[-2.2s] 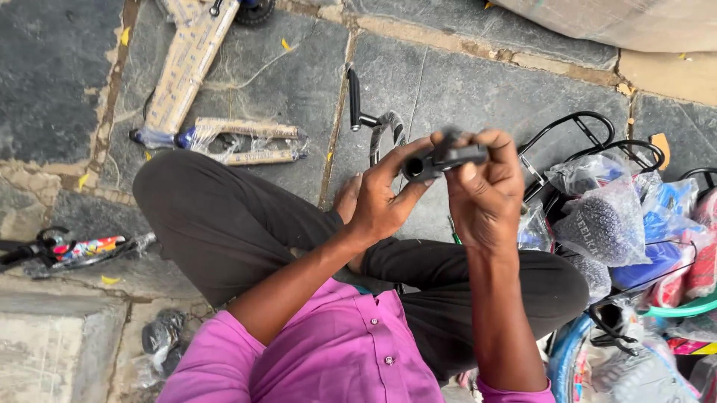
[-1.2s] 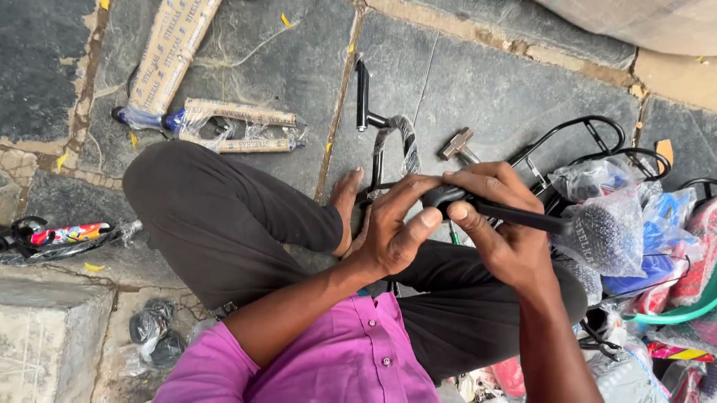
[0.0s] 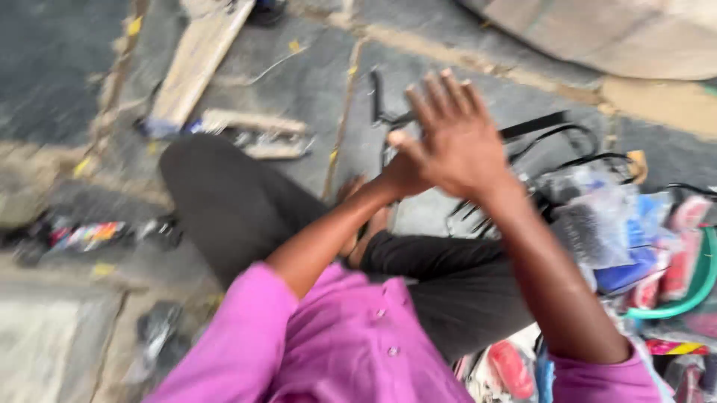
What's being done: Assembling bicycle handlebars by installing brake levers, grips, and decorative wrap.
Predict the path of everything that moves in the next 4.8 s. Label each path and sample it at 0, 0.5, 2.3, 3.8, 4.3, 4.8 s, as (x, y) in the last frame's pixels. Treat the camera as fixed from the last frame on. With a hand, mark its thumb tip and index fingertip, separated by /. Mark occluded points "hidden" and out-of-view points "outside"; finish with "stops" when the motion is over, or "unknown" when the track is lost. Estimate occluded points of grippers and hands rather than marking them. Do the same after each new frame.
black bicycle handlebar: (394, 125) (420, 124) (542, 86) (477, 144) (472, 147) (448, 144)
black brake lever: (513, 131) hidden hidden (529, 3) outside (433, 7)
left hand: (449, 162)/(449, 127) outside/(419, 17) unknown
right hand: (400, 127)/(419, 72) (433, 217)/(441, 211) (529, 205)/(533, 210) (471, 241)/(474, 246) (467, 235)/(473, 231) (458, 227)/(482, 231)

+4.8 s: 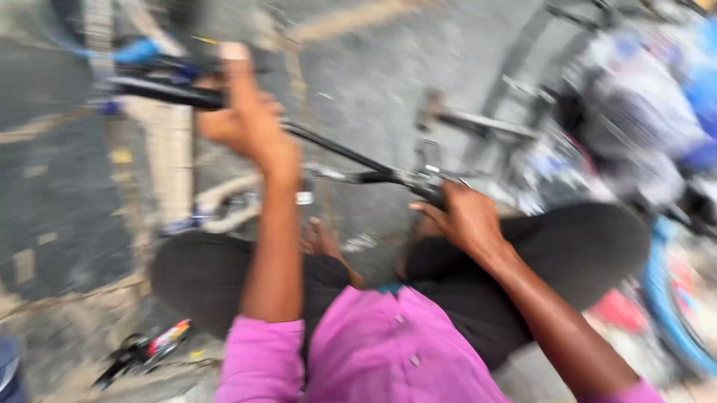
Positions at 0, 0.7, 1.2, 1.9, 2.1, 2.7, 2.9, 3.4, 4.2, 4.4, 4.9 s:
black bicycle handlebar: (342, 151) (374, 132) (395, 164) (355, 170) (353, 172) (350, 172) (342, 175) (334, 183) (345, 140) (352, 153) (374, 186)
black brake lever: (230, 62) (370, 113) (401, 123) (405, 134) (402, 137) (398, 143) (389, 129) (333, 129) (239, 130) (263, 139) (290, 178)
black ribbed rubber grip: hidden (535, 262) (700, 209) (487, 186) (479, 185) (425, 178) (411, 153) (407, 165) (230, 164) (248, 169) (268, 206)
left hand: (230, 58)/(231, 77) (397, 127)/(365, 86) (418, 149)/(406, 105) (417, 169)/(413, 118) (412, 170)/(410, 124) (405, 174)/(405, 127) (394, 171)/(383, 109) (388, 175)/(379, 174) (283, 151)/(280, 145) (296, 161)/(297, 153) (289, 173)/(302, 173)
right hand: (415, 210)/(446, 200) (546, 256)/(558, 261) outside (468, 188)/(483, 158) (464, 199)/(469, 163) (419, 192)/(416, 165) (399, 169)/(408, 154) (377, 209)/(354, 142) (434, 147)/(454, 119) (442, 148)/(459, 113) (466, 191)/(474, 181)

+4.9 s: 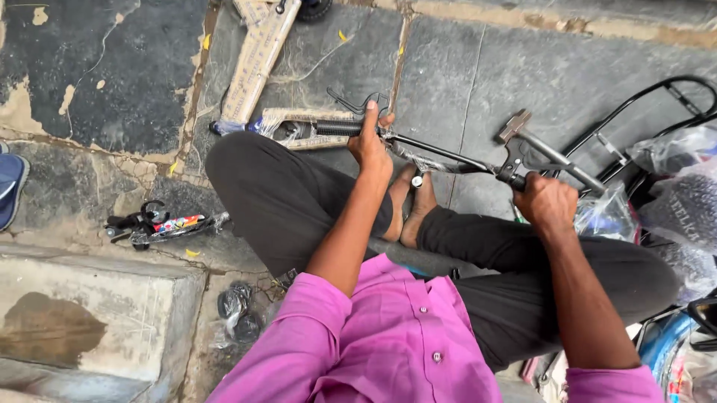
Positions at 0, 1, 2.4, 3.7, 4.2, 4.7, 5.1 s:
black bicycle handlebar: (439, 154) (410, 161) (411, 165) (443, 155) (479, 184) (475, 201) (491, 198)
black brake lever: (370, 112) (355, 127) (351, 134) (386, 124) (439, 151) (434, 200) (464, 193)
black ribbed rubber grip: (337, 129) (333, 141) (327, 154) (384, 147) (434, 177) (427, 222) (440, 218)
red-handled screwdriver: hidden hidden hidden (495, 344) (623, 357) (467, 235) (441, 255)
left hand: (374, 105)/(381, 112) (518, 150)/(499, 155) (518, 151)/(498, 165) (368, 131)/(372, 132) (423, 175)/(424, 163) (403, 225)/(399, 217) (429, 170)/(441, 180)
right hand: (516, 195)/(527, 189) (511, 195)/(521, 192) (519, 197)/(525, 195) (540, 337)/(536, 335) (644, 372)/(636, 355) (480, 244)/(473, 234) (450, 258)/(450, 240)

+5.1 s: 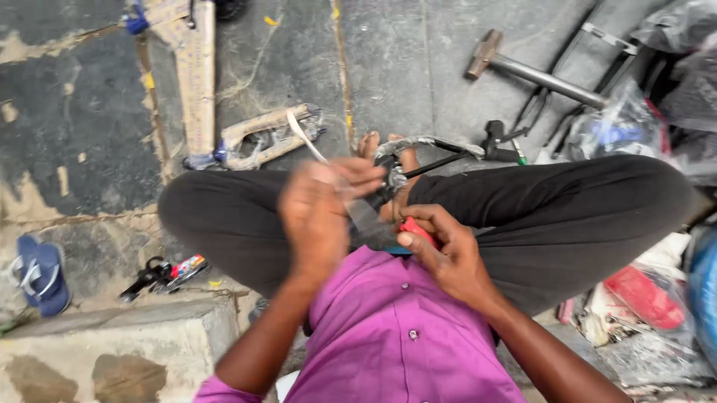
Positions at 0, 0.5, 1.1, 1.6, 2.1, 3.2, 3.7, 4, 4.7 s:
black bicycle handlebar: (431, 163) (431, 163) (431, 163) (431, 163) (433, 159) (424, 157) (419, 155) (430, 133) (341, 174)
black brake lever: (387, 176) (387, 176) (387, 176) (387, 176) (385, 177) (378, 183) (375, 164) (348, 172) (327, 287)
black ribbed rubber grip: (375, 202) (374, 201) (372, 197) (372, 197) (365, 186) (355, 181) (345, 202) (337, 219) (346, 318)
red-handled screwdriver: (410, 227) (449, 227) (414, 240) (435, 223) (441, 228) (423, 233) (452, 223) (565, 131) outside
left hand: (325, 167)/(344, 173) (398, 230)/(388, 219) (366, 239)/(376, 231) (311, 195)/(321, 179) (382, 213)/(387, 192) (383, 225)/(386, 203) (379, 203)/(380, 191) (343, 198)/(350, 191) (265, 167)/(187, 48)
right hand: (404, 238)/(405, 216) (444, 242)/(442, 212) (414, 254)/(415, 231) (433, 233)/(437, 218) (439, 222)/(440, 226) (435, 256)/(432, 235) (469, 199)/(447, 228) (593, 87)/(574, 95) outside

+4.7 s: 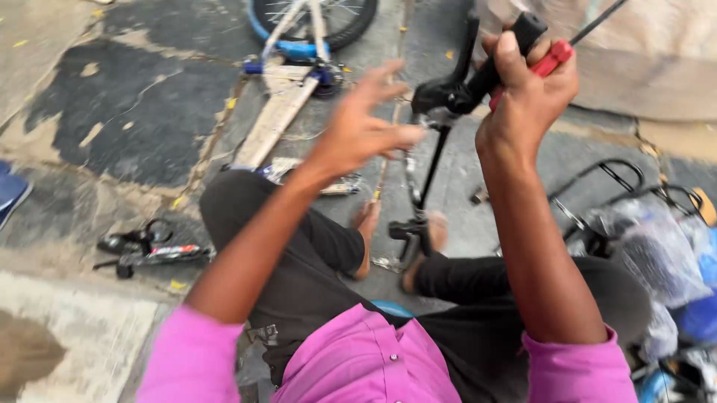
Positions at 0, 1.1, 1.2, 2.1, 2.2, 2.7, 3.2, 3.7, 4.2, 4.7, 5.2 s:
black bicycle handlebar: (432, 168) (413, 192) (413, 185) (438, 156) (442, 153) (447, 154) (443, 156) (441, 158) (435, 152) (446, 142) (418, 188)
black brake lever: (404, 231) hidden hidden hidden hidden hidden hidden hidden hidden (434, 186) (385, 178)
black ribbed rubber grip: (425, 243) (431, 225) (435, 221) (465, 177) hidden hidden hidden hidden hidden (460, 195) (415, 165)
red-handled screwdriver: (559, 52) (424, 190) (425, 186) (444, 177) (442, 173) (442, 184) (448, 175) (449, 177) (442, 166) (455, 279) (464, 358)
left hand: (411, 134)/(394, 66) (396, 164)/(396, 151) (397, 164)/(397, 152) (419, 145)/(416, 126) (419, 145)/(417, 125) (430, 139)/(433, 120) (426, 141)/(434, 123) (425, 137)/(434, 120) (423, 132)/(430, 112) (449, 100)/(446, 92) (443, 228)/(441, 215)
right hand: (510, 36)/(536, 59) (423, 197)/(426, 182) (422, 200)/(425, 183) (442, 182)/(441, 179) (445, 180)/(445, 176) (443, 183)/(440, 181) (445, 182)/(452, 175) (445, 178)/(451, 174) (438, 169)/(444, 169) (659, 230)/(654, 222) (460, 363)/(466, 365)

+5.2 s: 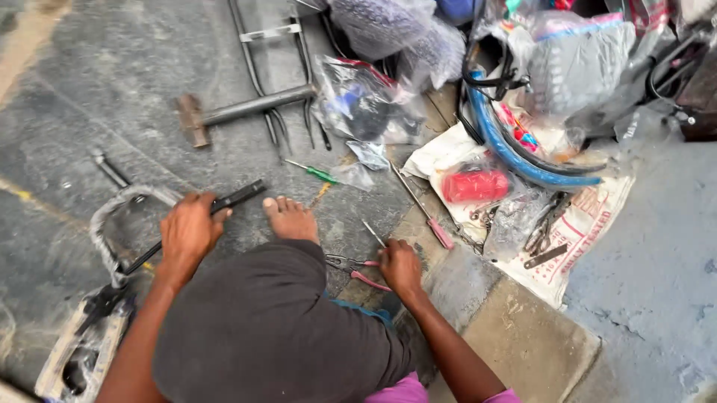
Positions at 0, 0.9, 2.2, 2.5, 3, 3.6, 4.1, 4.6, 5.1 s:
black bicycle handlebar: (146, 252) (55, 242) (91, 402) stops
black brake lever: (103, 302) outside outside stops
black ribbed rubber grip: (89, 301) outside outside stops
colorful decorative wrap: (519, 129) (512, 119) (173, 340) (174, 374) (180, 367) (193, 359) (207, 375) outside (234, 401)
white foam sleeve: hidden hidden hidden hidden hidden (176, 349) (205, 374) (201, 362) (189, 369)
left hand: (231, 218)/(215, 209) (68, 259)/(63, 254) (163, 373)/(149, 328) outside/(146, 364) (164, 387)/(169, 366) (178, 390)/(166, 359) (142, 375)/(179, 324) outside (186, 390)/(175, 350)
right hand: (383, 253)/(389, 246) (511, 137)/(523, 141) (193, 373)/(176, 357) (183, 383)/(164, 365) (190, 368)/(188, 358) (191, 339)/(195, 333) outside/(206, 378) (197, 373)/(191, 345) (219, 373)/(192, 356)

